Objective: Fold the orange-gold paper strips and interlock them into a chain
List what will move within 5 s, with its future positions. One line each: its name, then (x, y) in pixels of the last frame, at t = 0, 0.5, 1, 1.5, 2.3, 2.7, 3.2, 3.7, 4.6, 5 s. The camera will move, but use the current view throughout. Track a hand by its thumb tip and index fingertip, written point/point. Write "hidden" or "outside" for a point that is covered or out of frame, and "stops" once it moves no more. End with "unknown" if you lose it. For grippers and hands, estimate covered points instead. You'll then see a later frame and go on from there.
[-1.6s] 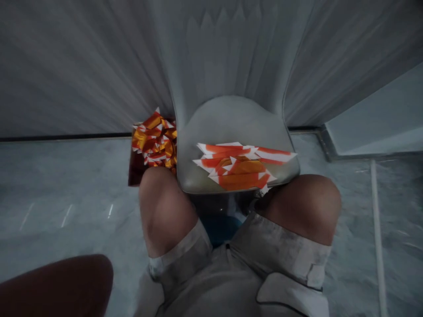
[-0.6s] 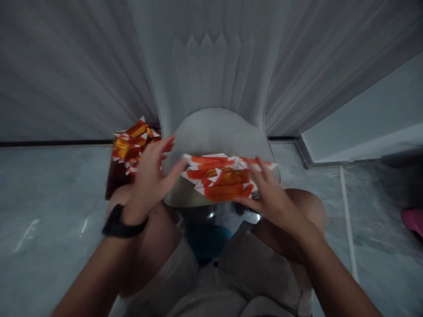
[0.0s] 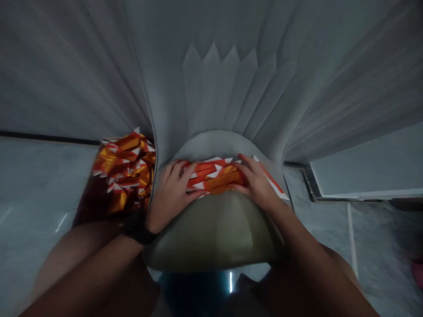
orange-gold paper strip: (221, 182) (223, 169) (224, 191) (224, 194) (223, 192) (223, 193) (227, 188) (226, 192) (225, 192) (226, 197)
pile of orange-white paper strips: (213, 173) (210, 161) (206, 162) stops
left hand: (204, 189)/(199, 161) (200, 168)/(193, 151) (227, 208)/(225, 190) (232, 209)/(226, 178) (228, 200)/(229, 200) (229, 204)/(229, 207) (230, 204)/(223, 207) (231, 206)/(228, 209) (229, 192)/(223, 197) (233, 198)/(225, 204)
right hand: (230, 185)/(232, 163) (241, 166)/(239, 162) (241, 229)/(233, 214) (237, 221)/(231, 201) (239, 206)/(230, 201) (234, 202)/(226, 208) (248, 200)/(245, 212) (242, 195)/(234, 197) (249, 195)/(242, 207) (248, 193)/(245, 208)

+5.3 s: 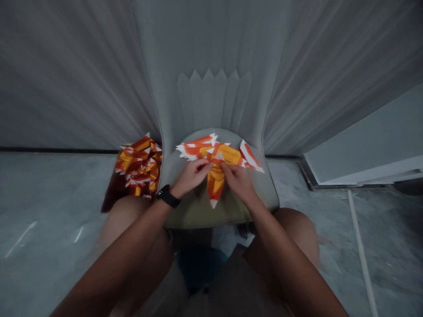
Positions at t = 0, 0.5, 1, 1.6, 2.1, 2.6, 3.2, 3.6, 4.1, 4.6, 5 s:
orange-gold paper strip: (216, 180) (214, 177) (217, 171) (217, 168) stops
left hand: (214, 163)/(211, 172) (210, 161)/(206, 171) (212, 168)/(209, 177) (212, 166)/(211, 173) (213, 172)/(210, 180) (211, 171)/(210, 177) (211, 170)/(210, 176) (211, 169)/(210, 176) (211, 170)/(211, 175) (212, 168)/(210, 176) (213, 174)/(211, 182)

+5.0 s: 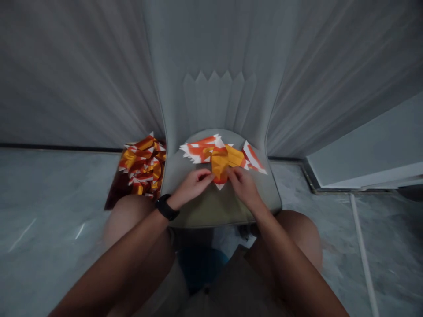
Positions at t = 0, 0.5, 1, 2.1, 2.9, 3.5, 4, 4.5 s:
left hand: (217, 174)/(214, 182) (216, 171)/(213, 180) (215, 170)/(212, 179) (215, 165)/(213, 171) stops

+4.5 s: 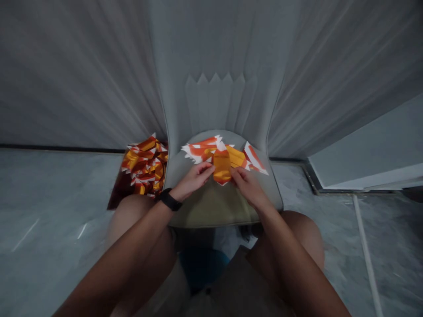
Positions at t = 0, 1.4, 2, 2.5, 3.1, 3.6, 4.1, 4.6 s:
orange-gold paper strip: (222, 166) (221, 167) (227, 166) (235, 134) (232, 135) stops
orange-gold paper strip: (236, 157) (236, 157) (236, 157) (236, 157) (228, 154) (227, 152) (222, 170) (223, 176)
left hand: (218, 167)/(215, 173) (218, 175)/(216, 179) (223, 175)/(221, 179) (209, 163)/(209, 167) (211, 155)/(210, 163) (215, 157)/(215, 159) (222, 165)/(219, 154) (223, 174)/(219, 170)
right hand: (230, 167)/(232, 179) (230, 169)/(232, 180) (237, 170)/(234, 179) (241, 129)/(242, 137) (236, 160)/(238, 148) (232, 159)/(233, 153) (224, 171)/(221, 162) (230, 184)/(222, 179)

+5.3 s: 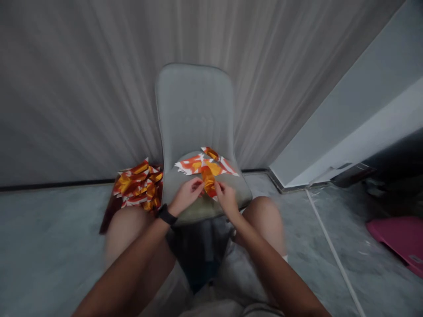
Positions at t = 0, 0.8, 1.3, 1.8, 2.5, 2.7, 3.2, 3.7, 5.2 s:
orange-gold paper strip: (209, 182) (211, 191) (211, 188) (212, 187) (214, 179) (212, 179) (213, 179) (207, 148) (204, 150)
left hand: (207, 183)/(206, 185) (210, 179)/(207, 184) (211, 176)/(209, 179) (211, 175)/(209, 179) (213, 178)/(210, 182) (214, 182)/(211, 187) (212, 179)/(209, 186) (194, 165)/(193, 172) (207, 172)/(209, 174)
right hand: (216, 181)/(212, 181) (219, 184)/(213, 187) (218, 178)/(214, 180) (219, 176)/(215, 180) (218, 180)/(215, 187) (218, 180)/(215, 187) (217, 180)/(214, 187) (211, 146)/(213, 149) unknown

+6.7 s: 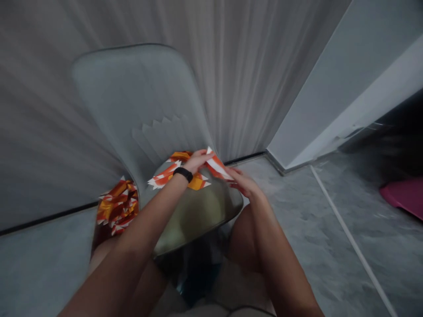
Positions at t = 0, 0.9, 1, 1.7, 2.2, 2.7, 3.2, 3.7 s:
orange paper strip with white edges: (219, 166) (173, 181) (171, 188) (176, 182) (177, 186) (179, 187) (177, 194) (176, 193)
left hand: (218, 154)/(215, 154) (164, 180)/(161, 179) (167, 181)/(168, 179) (177, 183)/(179, 178) (175, 186)/(178, 188) (177, 188)/(179, 190) (178, 186)/(176, 193) (177, 186)/(180, 189)
right hand: (224, 168)/(222, 170) (190, 188)/(188, 186) (185, 190)/(183, 187) (183, 187)/(182, 185) (189, 185)/(188, 189) (189, 182)/(188, 188) (187, 187)/(186, 191) (184, 184)/(188, 194)

